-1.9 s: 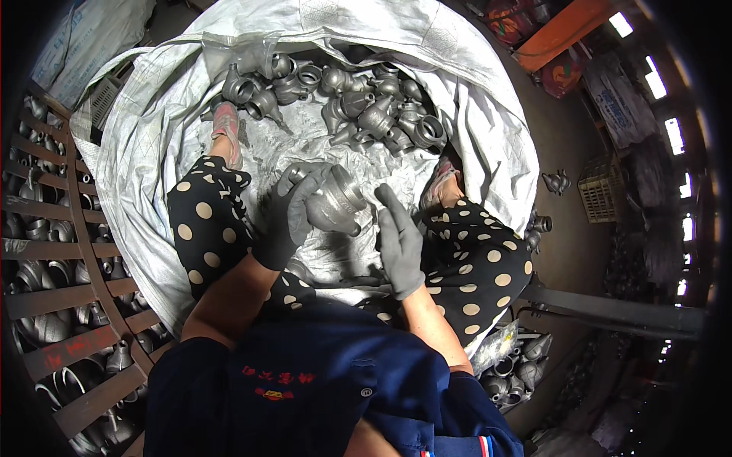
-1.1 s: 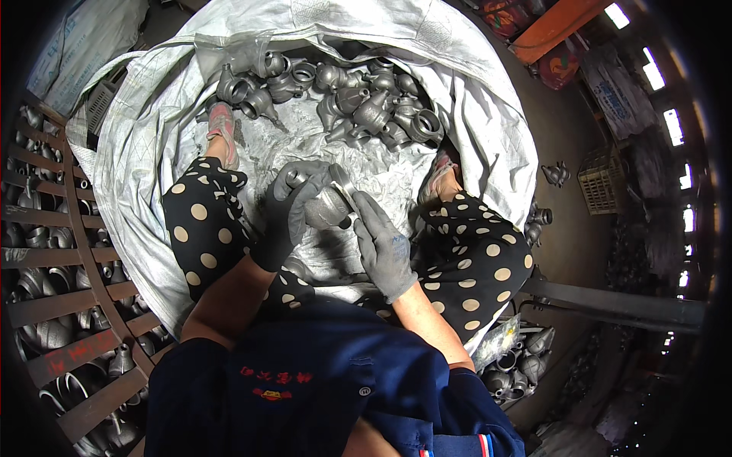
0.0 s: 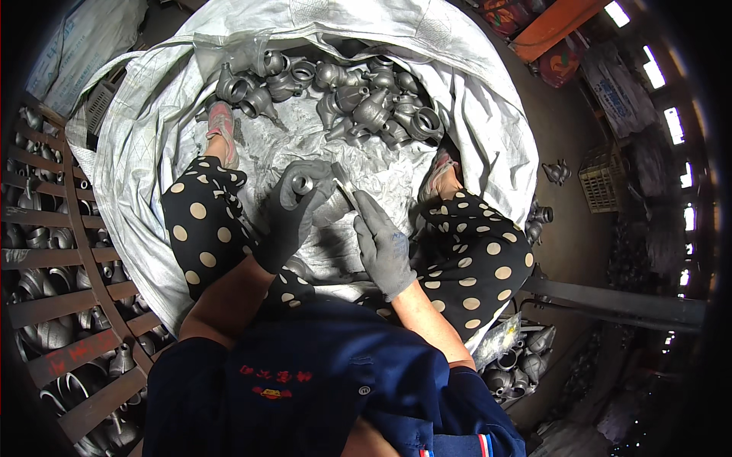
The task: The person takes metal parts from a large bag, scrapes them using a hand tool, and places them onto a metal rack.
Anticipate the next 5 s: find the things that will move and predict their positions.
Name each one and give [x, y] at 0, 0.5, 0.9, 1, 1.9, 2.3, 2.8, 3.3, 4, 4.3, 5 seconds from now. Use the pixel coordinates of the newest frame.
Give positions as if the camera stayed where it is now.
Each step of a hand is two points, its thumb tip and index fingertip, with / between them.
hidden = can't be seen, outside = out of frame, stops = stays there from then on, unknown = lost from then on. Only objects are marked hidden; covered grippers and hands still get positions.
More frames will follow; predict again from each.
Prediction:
gray cast metal pipe fitting: [324, 199] [331, 198] [329, 186] [333, 180] [343, 185] [340, 188] [336, 197] [336, 196] hidden hidden hidden
thin flat metal scraper: [347, 192] [385, 182] [386, 195] [388, 195] [397, 193] [395, 193] [395, 195] hidden hidden hidden [377, 203]
left hand: [323, 185]/[323, 177] [314, 179]/[316, 169] [295, 157]/[304, 139] [292, 154]/[310, 138] [296, 156]/[310, 155] [305, 159]/[308, 158] [304, 155]/[305, 167] [311, 163]/[341, 162] unknown
right hand: [356, 222]/[360, 192] [375, 204]/[371, 191] [369, 209]/[359, 205] [374, 206]/[360, 205] [387, 207]/[374, 199] [388, 206]/[372, 222] [387, 203]/[370, 226] [386, 215]/[374, 237] [382, 215]/[360, 217] [373, 215]/[354, 222] [368, 216]/[352, 223]

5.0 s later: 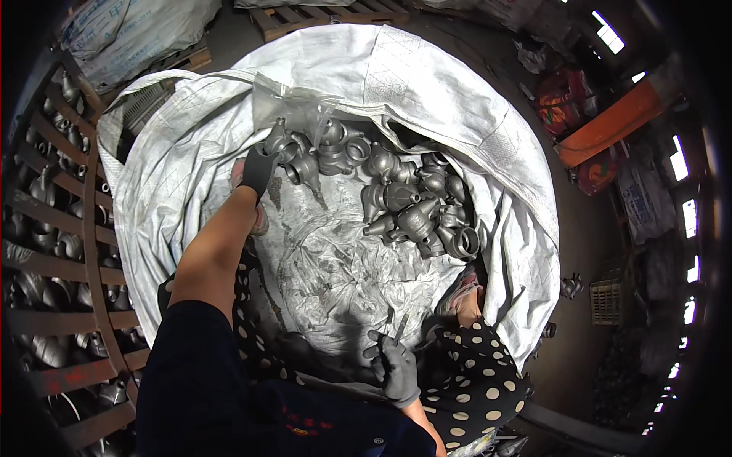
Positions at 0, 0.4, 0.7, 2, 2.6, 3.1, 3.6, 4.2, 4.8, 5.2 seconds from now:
gray cast metal pipe fitting: [280, 144] [282, 146] [278, 167] [380, 323] [381, 320] [387, 320] [385, 326] [371, 324] [370, 331] [371, 339]
thin flat metal scraper: [401, 328] [394, 326] [393, 327] [432, 342] [427, 340] [429, 339] [429, 339] [428, 335] [422, 334] [432, 339]
left hand: [282, 154]/[277, 149] [273, 154]/[267, 148] [273, 159]/[275, 152] [353, 291]/[375, 268] [348, 284]/[358, 273] [356, 302]/[373, 272] [353, 310]/[373, 273] [345, 284]/[353, 277] [349, 283]/[352, 289] [361, 292]/[359, 266]
right hand: [390, 341]/[372, 338] [379, 337]/[366, 335] [381, 339]/[365, 337] [417, 344]/[403, 327] [415, 342]/[401, 348] [421, 338]/[401, 355] [423, 339]/[398, 359] [415, 338]/[391, 345] [400, 346]/[392, 336] [404, 349]/[398, 338]

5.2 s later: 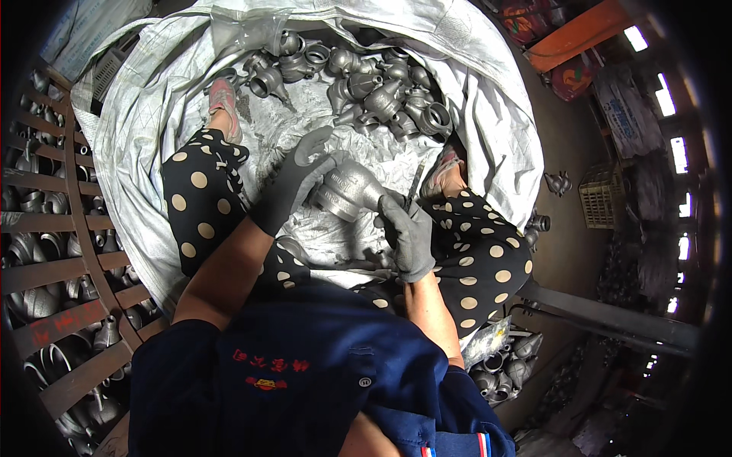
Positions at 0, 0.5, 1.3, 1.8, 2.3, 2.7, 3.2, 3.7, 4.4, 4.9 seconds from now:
gray cast metal pipe fitting: [349, 190] [347, 174] [335, 161] [334, 163] [334, 162] [333, 162] [334, 166] [334, 168] stops
thin flat metal scraper: [414, 186] [409, 186] [341, 188] [337, 193] [351, 215] [345, 195] stops
left hand: [330, 148]/[326, 131] [316, 143]/[343, 147] [300, 131]/[331, 136] [297, 138]/[320, 137] [304, 139]/[324, 136] [302, 138]/[325, 143] [302, 139]/[323, 143] [306, 145]/[322, 144] [305, 141]/[327, 146] [312, 148]/[327, 145]
right hand: [387, 200]/[379, 194] [385, 189]/[378, 179] [358, 227]/[353, 192] [352, 224]/[352, 197] [362, 220]/[350, 221] [360, 224]/[355, 207] [361, 224]/[357, 199] stops

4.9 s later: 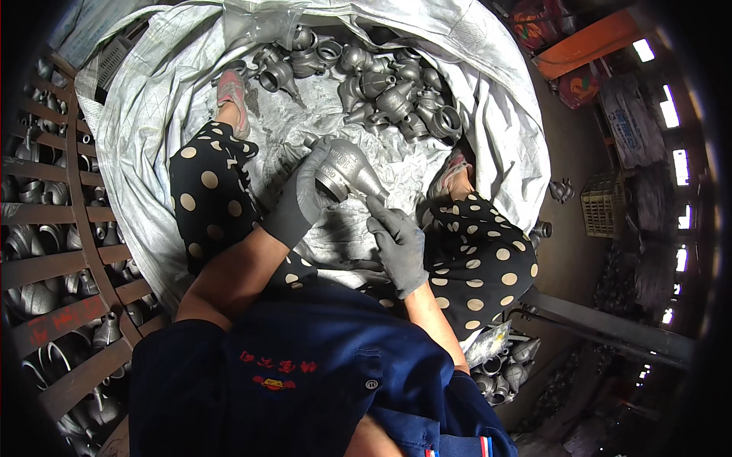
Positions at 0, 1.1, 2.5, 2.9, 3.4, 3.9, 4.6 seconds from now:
gray cast metal pipe fitting: [345, 171] [353, 186] [363, 195] [335, 187] hidden hidden hidden
thin flat metal scraper: [359, 198] [404, 198] [408, 214] [411, 204] [400, 216] [388, 206] [377, 197]
left hand: [324, 147]/[338, 144] [337, 150]/[357, 158] [341, 179]/[346, 167] [311, 167]/[328, 166] unknown
right hand: [370, 227]/[368, 200] [386, 209]/[395, 191] [381, 217]/[378, 206] [393, 209]/[374, 204] [372, 225]/[361, 217] [374, 223]/[366, 210] [368, 225]/[356, 217]

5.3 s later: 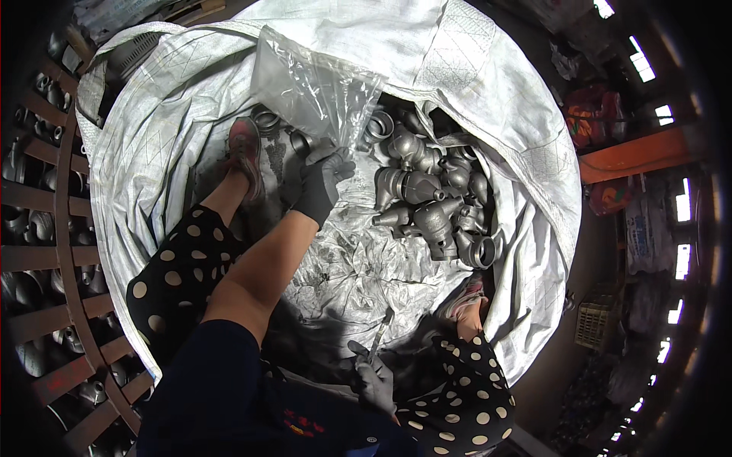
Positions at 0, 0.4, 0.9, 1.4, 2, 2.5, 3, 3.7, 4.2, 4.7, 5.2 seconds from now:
gray cast metal pipe fitting: [265, 120] [265, 120] [267, 116] [295, 207] [386, 366] [397, 415] [380, 412] [375, 374] [391, 408] [377, 426] [380, 436]
thin flat metal scraper: [381, 332] [371, 328] [381, 331] [384, 336] [415, 360] [447, 379] [457, 365] [407, 372] [438, 379] [402, 377] [399, 374]
left hand: [346, 150]/[349, 146] [286, 154]/[282, 148] [278, 125]/[266, 118] [305, 218]/[304, 211] [373, 335]/[383, 318] [381, 345]/[391, 324] [390, 336]/[409, 350] [358, 300]/[391, 300] [367, 389]/[387, 317] [354, 408]/[363, 316] [360, 414]/[369, 324]
right hand: [361, 362]/[355, 348] [350, 362]/[343, 350] [360, 353]/[355, 343] [363, 359]/[355, 348] [385, 373]/[391, 349] [415, 385]/[420, 367] [420, 375]/[422, 351] [384, 382]/[369, 369] [403, 394]/[400, 364] [412, 408]/[424, 386] [418, 402]/[418, 384]

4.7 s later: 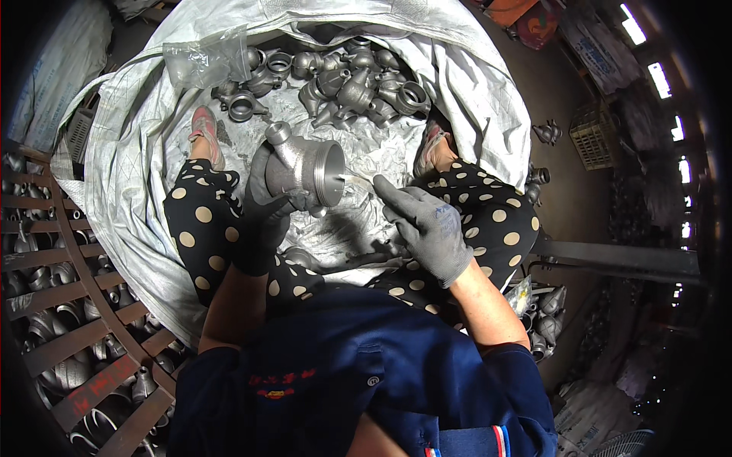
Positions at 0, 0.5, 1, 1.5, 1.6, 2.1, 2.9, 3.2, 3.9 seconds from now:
gray cast metal pipe fitting: [304, 171] [306, 174] [306, 175] [309, 179] [311, 179] [307, 176] [309, 174] [307, 176] [319, 185]
thin flat metal scraper: [357, 179] [353, 179] [353, 176] [360, 185] [362, 184] [354, 176] [351, 176] [352, 184] [366, 156]
left hand: [304, 198]/[289, 144] [312, 200]/[292, 141] [320, 204]/[289, 139] [314, 203]/[288, 139] [315, 207]/[298, 140] [307, 206]/[290, 135] [315, 179]/[285, 130] [307, 198]/[289, 137] [327, 215]/[309, 145]
right hand: [395, 213]/[381, 176] [398, 206]/[375, 177] [402, 209]/[371, 176] [402, 198]/[380, 180] [398, 188]/[381, 177] [394, 186]/[378, 172] [395, 193]/[376, 170] [391, 198]/[373, 180] [344, 189]/[346, 187]

